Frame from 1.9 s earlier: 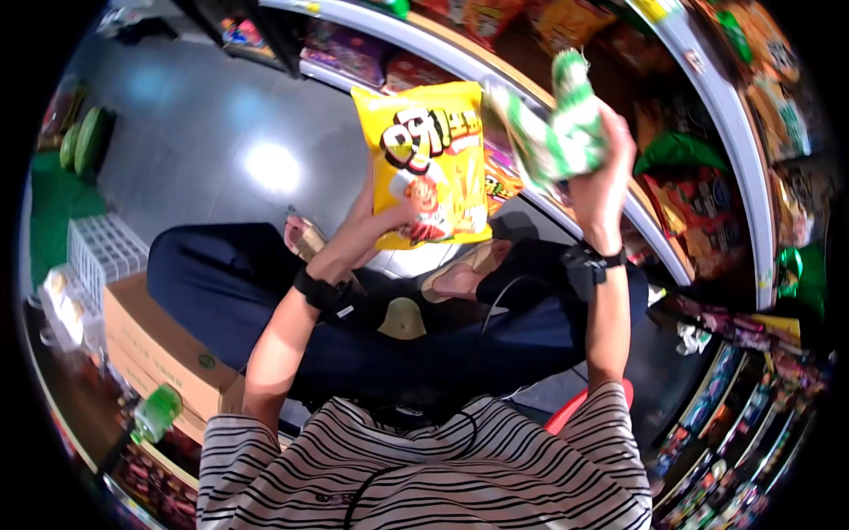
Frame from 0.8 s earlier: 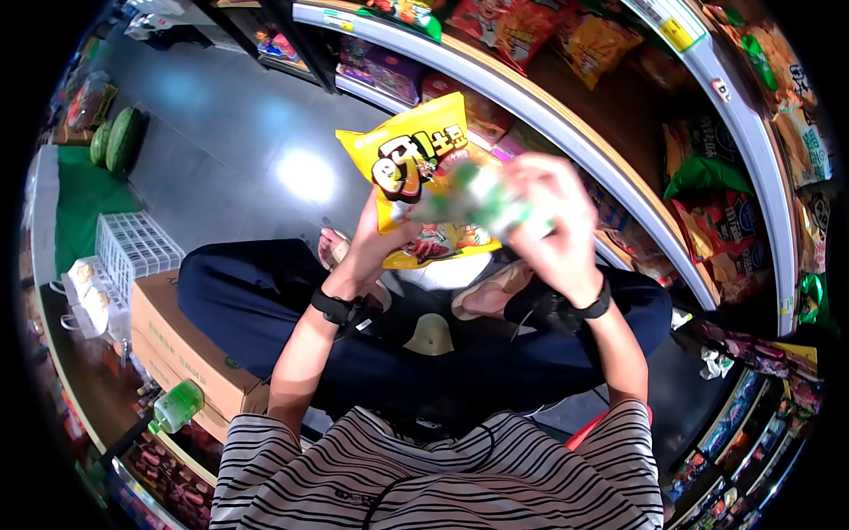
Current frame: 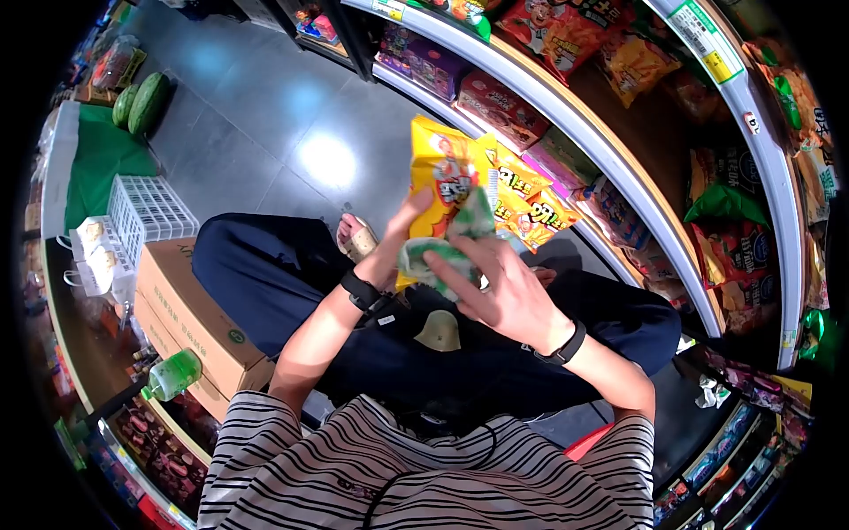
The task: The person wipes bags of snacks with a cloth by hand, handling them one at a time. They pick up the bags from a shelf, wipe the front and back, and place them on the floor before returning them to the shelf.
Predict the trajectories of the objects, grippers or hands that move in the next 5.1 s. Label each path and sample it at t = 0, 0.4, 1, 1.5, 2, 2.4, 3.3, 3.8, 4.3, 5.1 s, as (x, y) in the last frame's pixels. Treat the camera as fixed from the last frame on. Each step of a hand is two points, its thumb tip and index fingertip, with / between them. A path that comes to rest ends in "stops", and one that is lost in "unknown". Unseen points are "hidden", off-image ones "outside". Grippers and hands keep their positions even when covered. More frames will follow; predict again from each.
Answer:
green and white striped cloth: (451, 249) (549, 199) (534, 276) (531, 265) hidden hidden hidden (635, 135) (572, 167) (489, 192)
yellow snack bag: (446, 188) (473, 230) (461, 191) (480, 225) (532, 242) (524, 248) stops
green snack bag: hidden hidden hidden hidden hidden hidden hidden hidden (622, 88) (456, 244)
left hand: (430, 186)/(457, 179) (461, 217)/(485, 196) (455, 197)/(451, 145) (470, 239)/(478, 176) (456, 234)/(454, 187) (452, 236)/(450, 204) (440, 243)/(441, 213) (441, 239)/(442, 207) (448, 215)/(448, 180) (448, 183)/(458, 181)
right hand: (466, 295)/(437, 254) (539, 222)/(547, 180) (537, 231)/(526, 235) (510, 252)/(512, 241) (562, 244)/(559, 240) (566, 235)/(565, 229) (559, 236)/(562, 228) (671, 82)/(648, 84) (625, 116)/(603, 109) (494, 222)/(503, 173)

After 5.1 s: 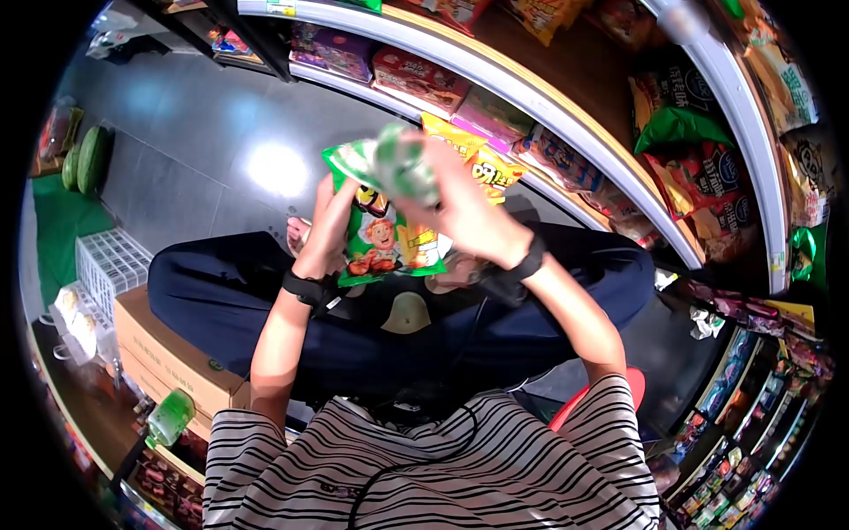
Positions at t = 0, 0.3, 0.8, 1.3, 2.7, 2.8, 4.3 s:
green and white striped cloth: (395, 164) (373, 225) (426, 154) (462, 186) (419, 162) (415, 194) hidden
green snack bag: (385, 225) (367, 185) (378, 199) (404, 201) (324, 197) (314, 184) (324, 223)
left hand: (361, 165)/(374, 160) (335, 155)/(364, 154) (333, 145)/(367, 145) (357, 139)/(372, 140) (331, 173)/(372, 163) (327, 171)/(353, 151) (387, 221)/(378, 193)
right hand: (408, 194)/(406, 140) (407, 262)/(383, 223) (435, 198)/(438, 148) (454, 183)/(447, 156) (426, 222)/(422, 172) (429, 243)/(413, 198) (427, 193)/(444, 191)

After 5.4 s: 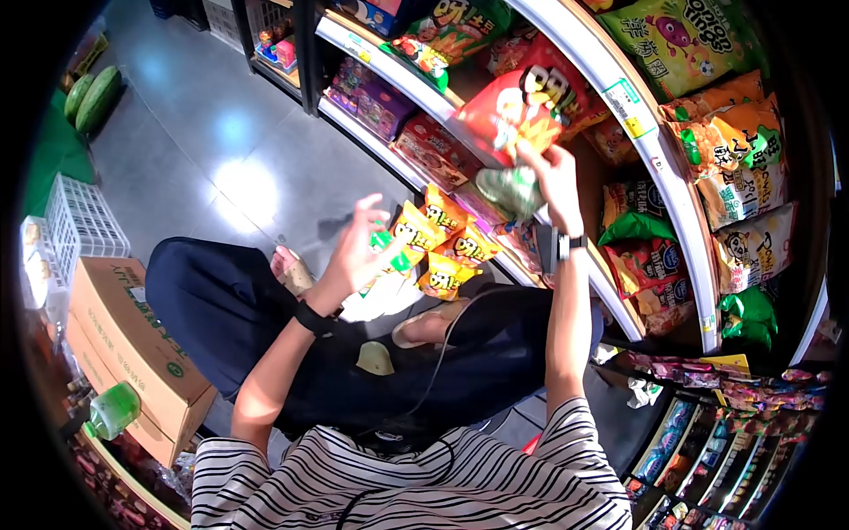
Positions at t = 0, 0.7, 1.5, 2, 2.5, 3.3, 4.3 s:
green and white striped cloth: (509, 191) (513, 220) (490, 223) (436, 251) (496, 242) (495, 249) (484, 267)
red snack bag: (523, 106) (432, 235) (430, 221) (410, 202) (404, 245) (398, 220) (378, 233)
left hand: (397, 241)/(384, 202) (427, 250)/(407, 201) (418, 246)/(404, 185) (411, 234)/(390, 190) (389, 217)/(413, 225) (362, 194)/(397, 191) (384, 207)/(390, 189)
right hand: (516, 151)/(519, 148) (541, 225)/(537, 200) (498, 219)/(491, 203) (420, 271)/(437, 226) (481, 280)/(489, 234) (482, 280)/(490, 240) (491, 272)/(482, 261)

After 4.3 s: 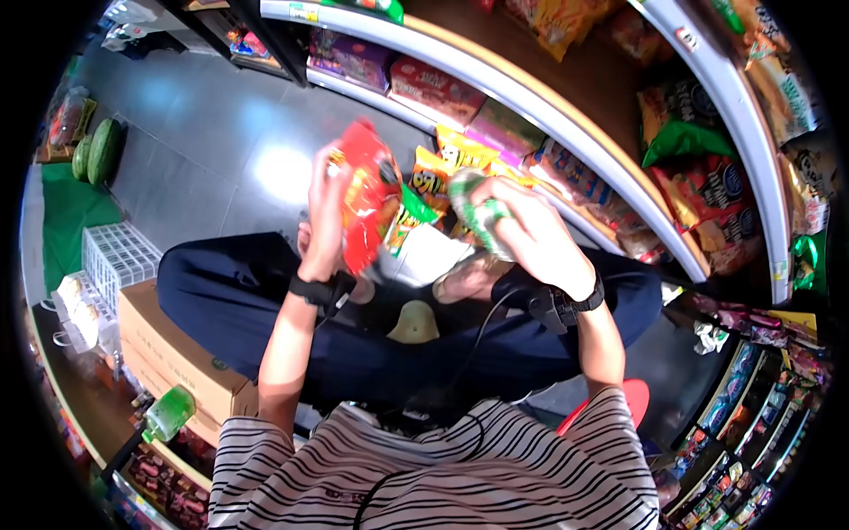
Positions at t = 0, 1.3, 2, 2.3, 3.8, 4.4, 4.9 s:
green and white striped cloth: (480, 212) hidden (551, 76) (573, 117) (486, 121) (491, 129) (502, 132)
red snack bag: (365, 193) (437, 241) stops
yellow snack bag: (557, 20) (557, 20) (558, 6) (577, 42) (433, 193) (435, 203) (431, 229)
left hand: (355, 165)/(363, 143) (402, 232)/(391, 211) (405, 227)/(396, 209) (397, 212)/(393, 193) (433, 223)/(412, 157) (406, 201)/(384, 155) (424, 214)/(408, 160)
right hand: (488, 218)/(478, 205) (471, 238)/(475, 237) (556, 23)/(570, 30) (579, 54)/(577, 67) (488, 165)/(493, 131) (515, 147)/(491, 135) (525, 164)/(531, 123)

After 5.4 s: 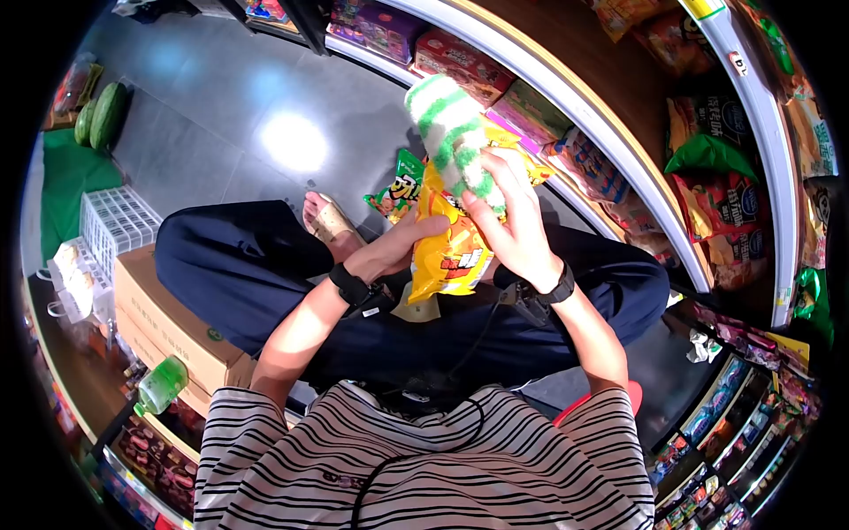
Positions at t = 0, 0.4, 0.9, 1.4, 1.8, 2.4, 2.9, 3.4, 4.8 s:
green and white striped cloth: (454, 138) (467, 165) (473, 164) (443, 291) (510, 232) (534, 212) (551, 198) (621, 56) (446, 186)
yellow snack bag: (448, 238) (412, 177) (390, 176) (362, 152) (437, 187) (416, 245) (413, 259) stops
yellow snack bag: (626, 15) (626, 15) (626, 15) (626, 15) (626, 15) (626, 15) (626, 15) outside (427, 139)
left hand: (447, 214)/(463, 196) (384, 150)/(432, 150) (363, 149)/(405, 145) (348, 130)/(372, 123) (435, 199)/(438, 143) (406, 207)/(398, 164) (410, 208)/(404, 179) (400, 195)/(398, 167) (434, 181)/(411, 133)
right hand: (474, 195)/(478, 156) (476, 209)/(474, 166) (505, 196)/(499, 158) (460, 282)/(445, 260) (498, 187)/(489, 189) (450, 250)/(453, 249) (535, 156)/(530, 147) (617, 6)/outside (461, 220)/(454, 179)

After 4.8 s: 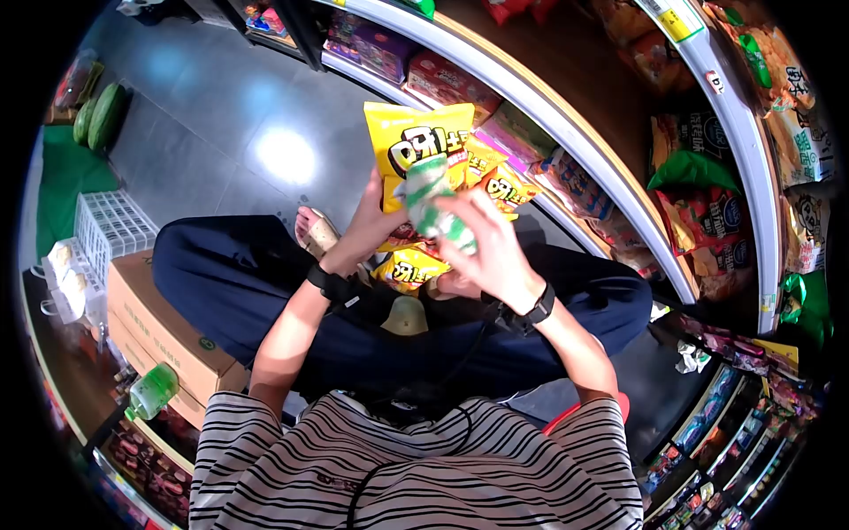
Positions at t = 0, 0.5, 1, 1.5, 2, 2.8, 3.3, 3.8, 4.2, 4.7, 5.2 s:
green and white striped cloth: (435, 204) (416, 183) (523, 143) (577, 136) (468, 204) (448, 231) (423, 224) (480, 186) (548, 158) (541, 156) (618, 157)
yellow snack bag: (418, 162) (449, 176) (444, 188) (456, 183) (410, 197) (416, 193) (399, 193) (430, 221) (393, 172) (383, 226) (369, 232)
left hand: (424, 200)/(403, 153) (438, 228)/(421, 169) (429, 220)/(416, 157) (419, 197)/(415, 155) (406, 191)/(405, 169) (412, 185)/(396, 144) (396, 198)/(411, 178) (410, 196)/(440, 198) (391, 174)/(362, 128) (378, 245)/(364, 206) (382, 247)/(362, 202)
right hand: (449, 236)/(443, 198) (441, 222)/(433, 178) (541, 150)/(531, 137) (601, 150)/(593, 131) (439, 235)/(445, 183) (427, 254)/(441, 214) (426, 269)/(429, 233) (474, 219)/(485, 188) (558, 176)/(553, 164) (548, 171)/(549, 156) (643, 124)/(640, 121)

